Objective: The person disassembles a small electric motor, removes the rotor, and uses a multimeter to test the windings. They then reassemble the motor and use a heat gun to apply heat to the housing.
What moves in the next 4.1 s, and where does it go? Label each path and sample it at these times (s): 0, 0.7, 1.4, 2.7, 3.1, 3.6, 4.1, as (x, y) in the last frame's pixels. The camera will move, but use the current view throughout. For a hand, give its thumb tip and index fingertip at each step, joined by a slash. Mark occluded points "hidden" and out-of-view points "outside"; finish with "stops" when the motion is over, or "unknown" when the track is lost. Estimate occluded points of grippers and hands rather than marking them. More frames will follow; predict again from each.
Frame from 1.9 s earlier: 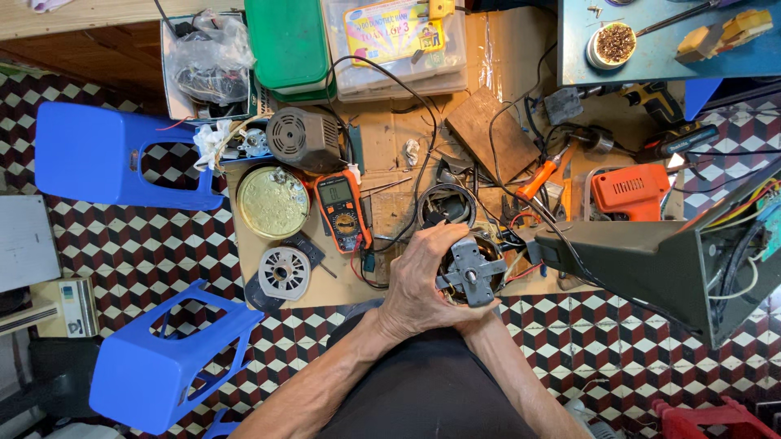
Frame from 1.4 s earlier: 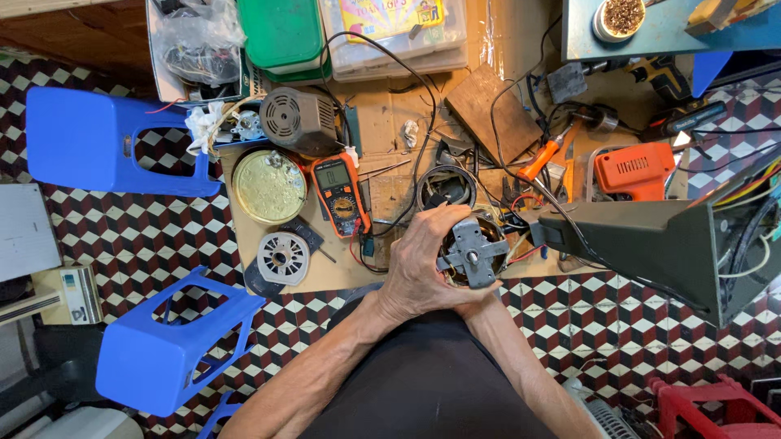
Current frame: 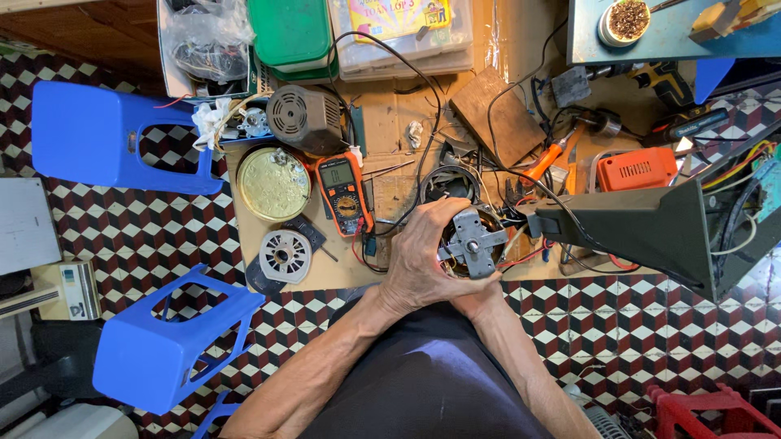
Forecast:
fan motor with attached grey stand housing: (472, 243) (473, 242) (458, 247) (440, 238) (437, 246) (449, 243) (449, 245)
small black flashlight: hidden hidden (488, 248) (464, 202) (461, 200) hidden hidden
left hand: (493, 276)/(465, 202) (494, 276)/(466, 202) (482, 277)/(453, 204) (457, 279)/(440, 198) (454, 272)/(437, 203) (469, 275)/(448, 201) (469, 278)/(448, 202)
right hand: (468, 239)/(447, 228) (470, 237)/(447, 229) (500, 234)/(482, 228) (487, 214)/(484, 210) (485, 217)/(481, 208) (478, 221)/(463, 220) (476, 219)/(460, 216)

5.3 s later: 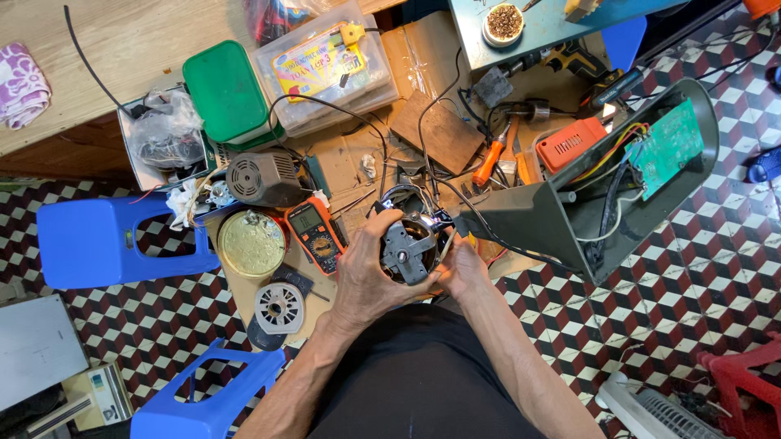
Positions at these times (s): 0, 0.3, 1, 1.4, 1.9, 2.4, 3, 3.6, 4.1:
fan motor with attached grey stand housing: (409, 250) (414, 254) (414, 248) (415, 246) (414, 242) (405, 236) (424, 220) stops
left hand: (442, 279)/(398, 214) (445, 278)/(403, 216) (441, 273)/(403, 211) (442, 272)/(403, 208) (442, 266)/(401, 203) (438, 265)/(390, 198) (457, 241)/(409, 181) (460, 243)/(412, 179) (462, 245)/(410, 179)
right hand: (446, 237)/(442, 227) (450, 227)/(441, 225) (457, 222)/(443, 223) (457, 221)/(441, 219) (456, 215)/(439, 216) (447, 223)/(432, 224) (458, 225)/(441, 222) (445, 221)/(427, 211) (442, 218)/(419, 211)

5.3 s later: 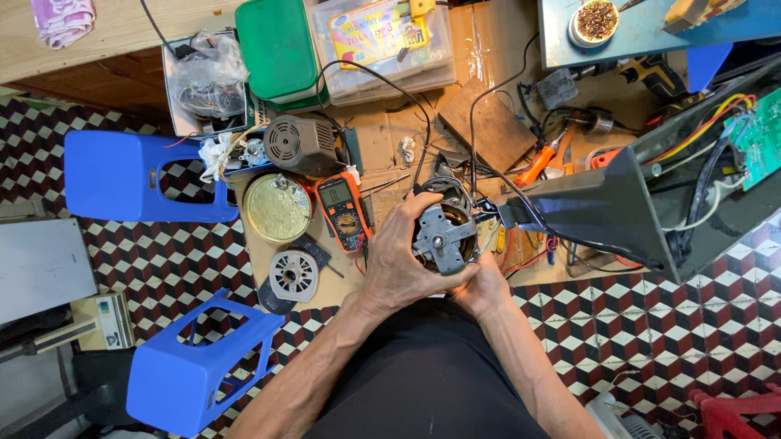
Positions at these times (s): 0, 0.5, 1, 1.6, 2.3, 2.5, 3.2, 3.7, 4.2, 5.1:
fan motor with attached grey stand housing: (444, 239) (440, 249) (443, 251) (452, 250) (446, 249) (447, 248) (444, 216) (445, 204) (447, 200) (457, 210)
small black flashlight: hidden hidden hidden hidden hidden hidden (505, 262) (536, 275) (544, 276) (562, 214)
left hand: (472, 270)/(436, 196) (467, 277)/(437, 207) (469, 278)/(440, 208) (475, 278)/(451, 208) (472, 279)/(444, 208) (474, 279)/(443, 206) (470, 247)/(440, 182) (464, 230)/(438, 173) (462, 227)/(439, 171) (466, 235)/(445, 179)
right hand: (470, 234)/(444, 229) (473, 237)/(451, 232) (469, 236)/(450, 232) (469, 234)/(452, 232) (467, 232)/(456, 231) (469, 231)/(454, 228) (522, 251)/(509, 243) (551, 268)/(548, 260) (560, 268)/(557, 258) (549, 212)/(571, 199)

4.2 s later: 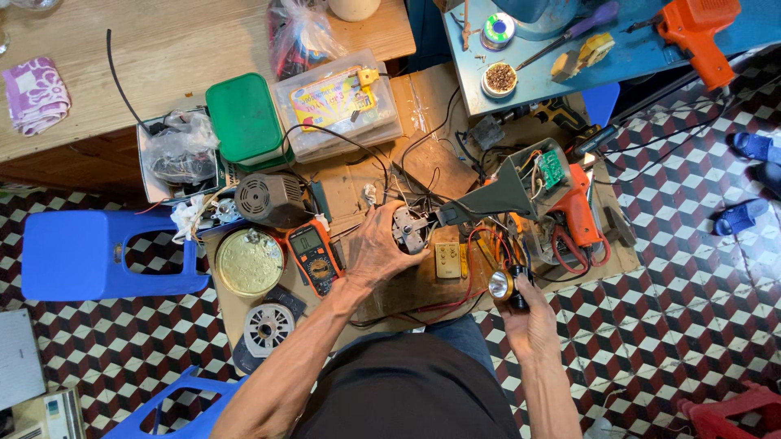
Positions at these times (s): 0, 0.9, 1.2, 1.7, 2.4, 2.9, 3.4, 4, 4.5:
fan motor with attached grey stand housing: (410, 229) (420, 236) (426, 238) (427, 237) (425, 215) (423, 208) (423, 207) (426, 215) (425, 219)
small black flashlight: (508, 289) (514, 234) (511, 229) (506, 220) (498, 208) (498, 208) (498, 208) (498, 208) hidden
hammer: (617, 227) (617, 227) (617, 227) (622, 228) (733, 135) (435, 147) (415, 153) (415, 158) (417, 170)
left hand: (427, 253)/(399, 204) (431, 259)/(405, 209) (440, 262)/(409, 212) (447, 259)/(410, 213) (450, 228)/(391, 214) (438, 213)/(441, 215) (393, 211)/(417, 215) (394, 204)/(432, 214) (394, 203)/(431, 216)
right hand: (521, 280)/(517, 273) (504, 235)/(521, 221) (583, 255)/(577, 253) (603, 229)/(600, 235) (680, 152)/(685, 152) (455, 157)/(442, 136) (434, 157)/(419, 142) (435, 164)/(423, 149) (441, 185)/(429, 164)

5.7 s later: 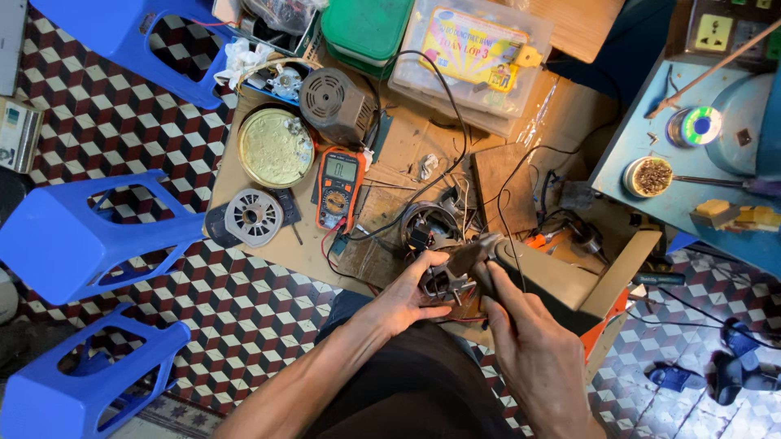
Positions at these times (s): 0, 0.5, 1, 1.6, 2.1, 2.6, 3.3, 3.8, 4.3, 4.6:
fan motor with attached grey stand housing: (445, 282) (428, 278) (430, 260) (431, 241) (442, 254) (460, 264) (510, 269) (514, 245) (597, 278) (622, 302)
hammer: (478, 266) (668, 407) (604, 355) (617, 345) (617, 345) (617, 345) (617, 345) (617, 345) (617, 345) hidden
left hand: (437, 258)/(455, 269) (420, 248)/(443, 280) (425, 229)/(440, 265) (407, 212)/(435, 255) (425, 285)/(425, 227) (445, 290)/(465, 234) (500, 320)/(535, 249) (538, 315)/(555, 207) (402, 171)/(404, 154) (467, 231)/(463, 230)
right hand: (490, 311)/(496, 267) (642, 402)/(662, 400) (591, 347)/(611, 341) (501, 316)/(491, 304) (502, 246)/(508, 238) (534, 256)/(529, 251) (570, 279)/(552, 264) (570, 273)/(539, 252) (631, 296)/(603, 268) (658, 320)/(629, 283)

